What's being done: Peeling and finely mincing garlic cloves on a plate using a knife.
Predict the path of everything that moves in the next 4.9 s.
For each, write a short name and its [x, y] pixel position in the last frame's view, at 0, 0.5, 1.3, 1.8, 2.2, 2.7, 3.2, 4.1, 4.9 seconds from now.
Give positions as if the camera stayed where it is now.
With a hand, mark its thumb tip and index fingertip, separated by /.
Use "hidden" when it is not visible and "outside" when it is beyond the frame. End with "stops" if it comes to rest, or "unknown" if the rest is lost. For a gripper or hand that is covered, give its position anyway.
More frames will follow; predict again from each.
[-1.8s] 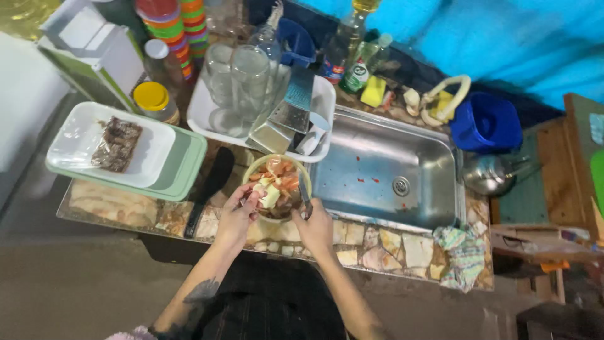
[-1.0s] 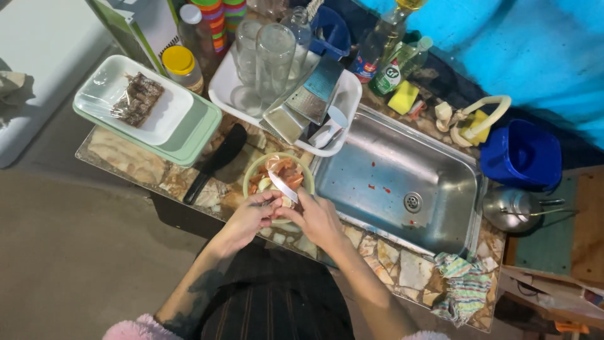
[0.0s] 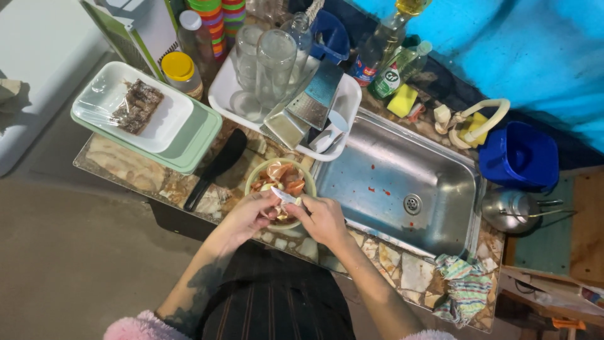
small black-handled knife: [295, 201] [295, 207] [308, 197] [299, 188] [285, 187] [320, 214] [311, 188] [294, 199] [298, 193]
garlic cloves: [280, 199] [281, 192] [268, 187] [257, 183] [269, 187] [269, 190] [281, 191] [281, 200] [289, 198]
left hand: [274, 197]/[280, 196] [272, 187]/[279, 187] [262, 187]/[266, 186] [242, 176]/[259, 187] [259, 185]/[262, 190] [269, 192]/[277, 180] [280, 199]/[284, 183] [279, 204]/[285, 199] [286, 205]/[281, 199]
right hand: [288, 205]/[302, 208] [285, 214]/[305, 207] [296, 204]/[310, 201] [293, 192]/[300, 188] [268, 197]/[284, 186] [320, 193]/[314, 188] [314, 194]/[309, 207] [283, 211]/[298, 201] [284, 205]/[296, 204]

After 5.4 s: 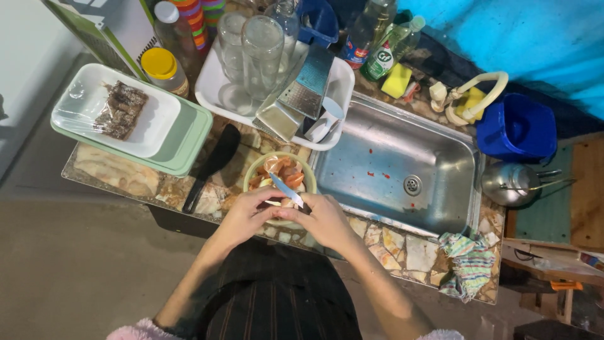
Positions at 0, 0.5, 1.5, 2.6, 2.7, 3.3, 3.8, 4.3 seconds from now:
small black-handled knife: [294, 197] [296, 198] [292, 201] [296, 194] [297, 194] [294, 195] [299, 198] [292, 185]
garlic cloves: [283, 201] [280, 203] [276, 204] [292, 200] [293, 201] [287, 201] [271, 183] [263, 185]
left hand: [280, 209]/[286, 194] [281, 211]/[287, 195] [285, 211]/[288, 197] [286, 209]/[294, 198] [281, 212]/[294, 197] [286, 207]/[292, 203] [266, 188]/[279, 183] [254, 188]/[264, 177]
right hand: [281, 210]/[285, 206] [285, 212]/[289, 207] [285, 210]/[286, 211] [290, 203]/[291, 208] [289, 208]/[288, 211] [289, 205]/[308, 214] [287, 215]/[304, 209] [283, 197]/[301, 184]

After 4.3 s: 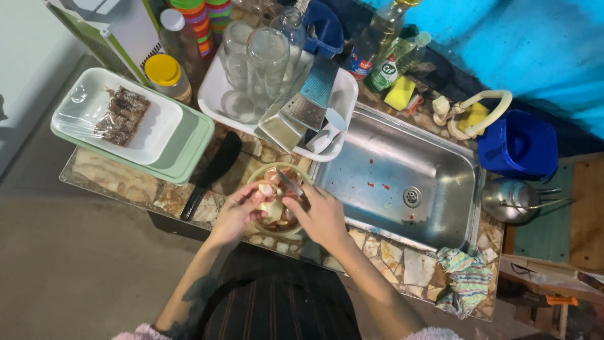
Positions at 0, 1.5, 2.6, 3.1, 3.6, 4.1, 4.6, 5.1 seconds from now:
small black-handled knife: [295, 190] [312, 201] [291, 183] [292, 190] [293, 195] [296, 204] [295, 203] [302, 189]
garlic cloves: [266, 189] [264, 182] [263, 187] [279, 195] [279, 198] [282, 195] [281, 195] [268, 181]
left hand: [257, 191]/[267, 181] [255, 185]/[266, 178] [254, 186]/[263, 182] [271, 194]/[281, 193] [272, 195]/[282, 195] [269, 204]/[277, 196] [278, 198]/[284, 192] [260, 186]/[268, 174]
right hand: [287, 201]/[304, 188] [289, 216]/[306, 206] [289, 186]/[299, 185] [272, 211]/[290, 190] [273, 213]/[295, 198] [278, 215]/[295, 204] [280, 215]/[298, 203] [283, 207]/[304, 199]

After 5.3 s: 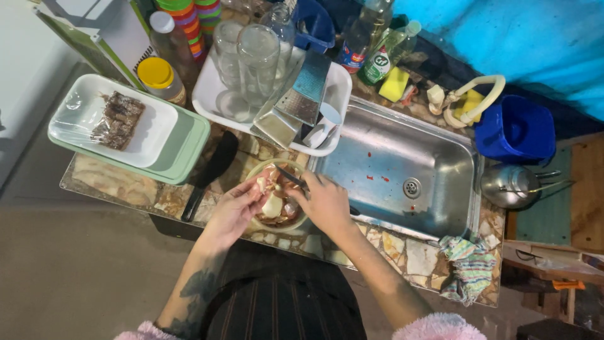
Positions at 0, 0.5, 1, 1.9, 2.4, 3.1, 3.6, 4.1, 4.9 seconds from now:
small black-handled knife: [301, 183] [291, 190] [296, 195] [296, 203] [297, 189] [289, 191] [288, 195] [289, 199] [294, 184]
garlic cloves: [261, 183] [279, 197] [280, 201] [278, 194] [264, 183] [271, 192] [273, 197] [274, 197] [255, 180]
left hand: [255, 187]/[264, 176] [270, 202]/[281, 192] [271, 201]/[279, 198] [270, 203]/[280, 189] [258, 185]/[263, 177] [264, 190]/[272, 183] [270, 196]/[278, 188] [271, 200]/[274, 197] [242, 178]/[260, 184]
right hand: [284, 194]/[304, 184] [276, 206]/[295, 191] [279, 209]/[299, 198] [280, 214]/[294, 203] [282, 200]/[300, 192] [268, 206]/[292, 195] [271, 205]/[292, 203] [273, 205]/[293, 199] [287, 187]/[295, 180]

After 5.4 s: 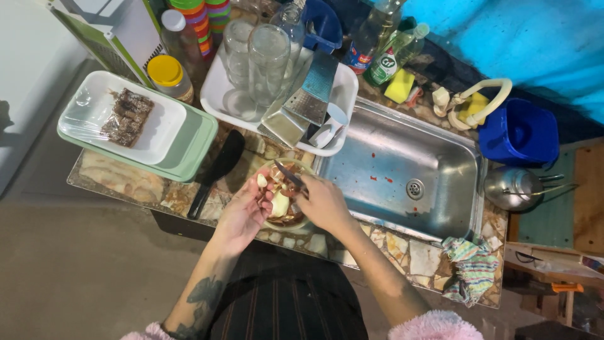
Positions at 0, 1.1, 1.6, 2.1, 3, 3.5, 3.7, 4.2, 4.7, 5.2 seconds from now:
small black-handled knife: [296, 180] [320, 182] [404, 162] [451, 87] [458, 142] [455, 141] [447, 150] [469, 152] [461, 161] [447, 151]
garlic cloves: [261, 180] [271, 185] [346, 174] [406, 162] [420, 142] [428, 140] [431, 139] [440, 137] [429, 141] [440, 138]
cream tap knob: [440, 96] [440, 96] [440, 96] [458, 83] [486, 84] stops
left hand: [252, 181]/[266, 171] [262, 181]/[278, 179] [339, 172]/[352, 173] [401, 160]/[409, 161] [414, 138]/[419, 136] [411, 140]/[412, 136] [408, 141]/[409, 139] [435, 131]/[435, 133] [418, 142]/[418, 144] [435, 132]/[439, 133]
right hand: [298, 191]/[304, 186] [308, 193]/[312, 184] [391, 172]/[397, 168] [445, 85]/[458, 71] [444, 126]/[437, 127] [442, 134]/[436, 129] [433, 137]/[427, 136] [452, 138]/[446, 134] [438, 140]/[433, 135] [450, 134]/[444, 132]

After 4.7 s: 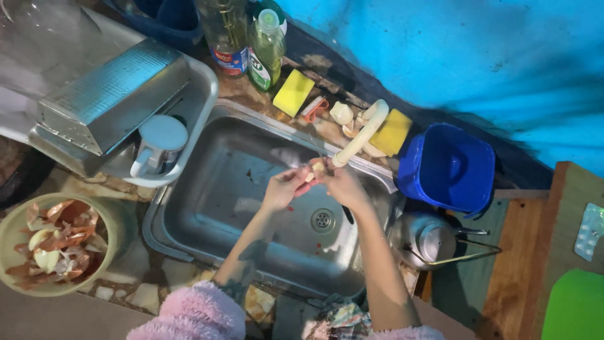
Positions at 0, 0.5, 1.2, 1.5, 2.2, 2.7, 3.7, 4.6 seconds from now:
small black-handled knife: [343, 206] [327, 190] [306, 168] [307, 177] [320, 115] [308, 218] hidden [287, 229]
garlic cloves: [313, 172] [319, 172] [279, 193] [250, 216] [248, 221] [231, 214] hidden [239, 223]
cream tap knob: [342, 113] [342, 113] [342, 113] [342, 113] [330, 106] [327, 124] stops
left hand: [302, 170]/[308, 171] [314, 163]/[325, 163] [283, 189]/[285, 190] [253, 204]/[257, 210] [248, 222]/[252, 216] [235, 218]/[243, 216] [238, 244]/[238, 234] [243, 230]/[248, 214]
right hand: [316, 174]/[314, 166] [325, 170]/[322, 165] [306, 176]/[305, 167] [309, 178]/[312, 179] [327, 129]/[326, 106] [295, 228]/[285, 212] [306, 247]/[304, 232] [309, 236]/[300, 220]

